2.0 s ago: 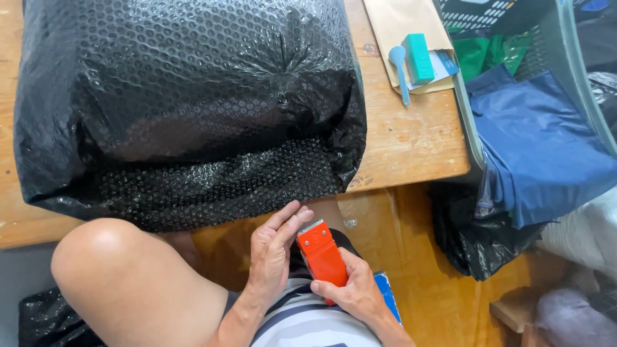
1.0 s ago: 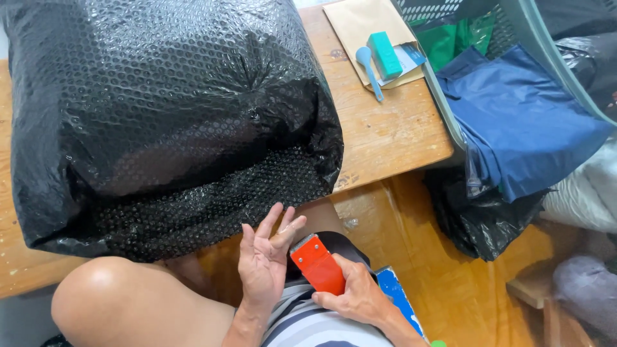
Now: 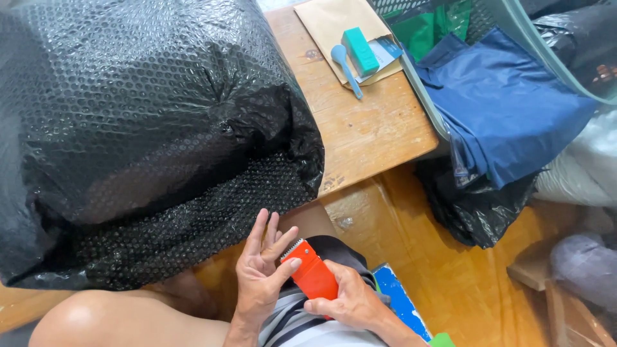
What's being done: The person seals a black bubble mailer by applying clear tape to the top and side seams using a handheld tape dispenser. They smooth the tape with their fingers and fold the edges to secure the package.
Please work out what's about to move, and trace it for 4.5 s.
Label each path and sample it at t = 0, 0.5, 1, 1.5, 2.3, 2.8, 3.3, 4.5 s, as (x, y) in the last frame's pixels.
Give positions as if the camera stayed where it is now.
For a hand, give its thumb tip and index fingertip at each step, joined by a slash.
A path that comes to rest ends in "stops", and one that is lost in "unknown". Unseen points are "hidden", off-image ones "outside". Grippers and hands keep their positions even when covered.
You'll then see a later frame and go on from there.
red tape dispenser: (310, 271) (312, 273) (315, 270) (314, 266) (363, 190) (393, 103) (402, 111) (402, 111)
small piece of clear tape: hidden hidden hidden hidden hidden (303, 202) (315, 210) (370, 194)
left hand: (298, 260)/(265, 213) (261, 250)/(257, 210) (302, 258)/(266, 208) (302, 258)/(272, 210) (297, 252)/(261, 200) (241, 236)/(280, 190) (295, 247)/(285, 202) (328, 259)/(301, 207)
right hand: (306, 304)/(316, 289) (306, 304)/(317, 288) (314, 302)/(324, 284) (313, 297)/(324, 282) (349, 209)/(367, 198) (375, 114)/(414, 85) (317, 216)/(316, 209) (371, 188)/(377, 186)

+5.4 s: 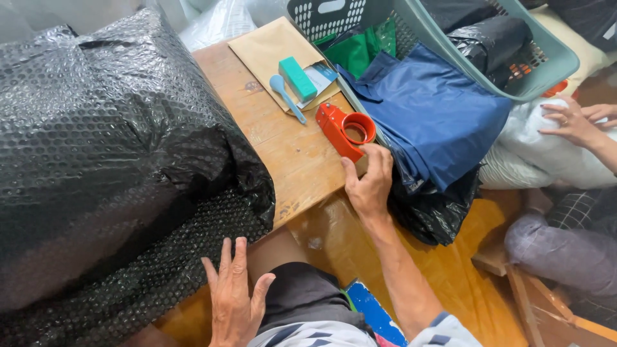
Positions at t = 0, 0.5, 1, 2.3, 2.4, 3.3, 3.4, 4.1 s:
red tape dispenser: (344, 131) (317, 208) (275, 291) (271, 308) (268, 311) (275, 310) stops
left hand: (272, 278)/(240, 242) (210, 269)/(228, 237) (164, 292)/(210, 246) (201, 279)/(224, 260) (212, 279)/(225, 260) (233, 279)/(232, 261) (231, 280)/(238, 268) (235, 279)/(232, 260)
right hand: (346, 158)/(361, 148) (325, 215)/(329, 218) (290, 298)/(291, 291) (285, 318)/(286, 307) (284, 321)/(285, 310) (277, 343)/(292, 326) (276, 342)/(285, 323) (276, 341)/(284, 321)

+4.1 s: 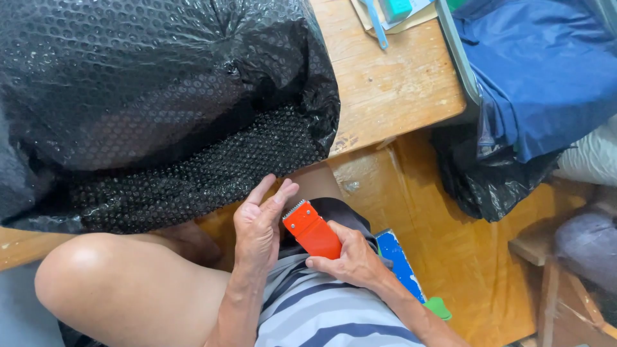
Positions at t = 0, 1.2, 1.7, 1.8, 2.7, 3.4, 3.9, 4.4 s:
red tape dispenser: (312, 232) (314, 227) (321, 229) (324, 230) (421, 55) (432, 65) stops
small piece of clear tape: hidden hidden hidden hidden (302, 168) (322, 177) (341, 193) (419, 140)
left hand: (284, 194)/(280, 176) (284, 197)/(283, 173) (304, 208)/(280, 168) (307, 211)/(288, 169) (226, 204)/(272, 153) (292, 225)/(290, 165) (359, 254)/(327, 170) (321, 214)/(285, 160)
right hand: (309, 260)/(318, 246) (309, 256)/(322, 242) (308, 255)/(318, 242) (310, 251)/(318, 240) (395, 72)/(438, 50) (321, 183)/(325, 179) (342, 187)/(349, 184) (428, 131)/(447, 123)

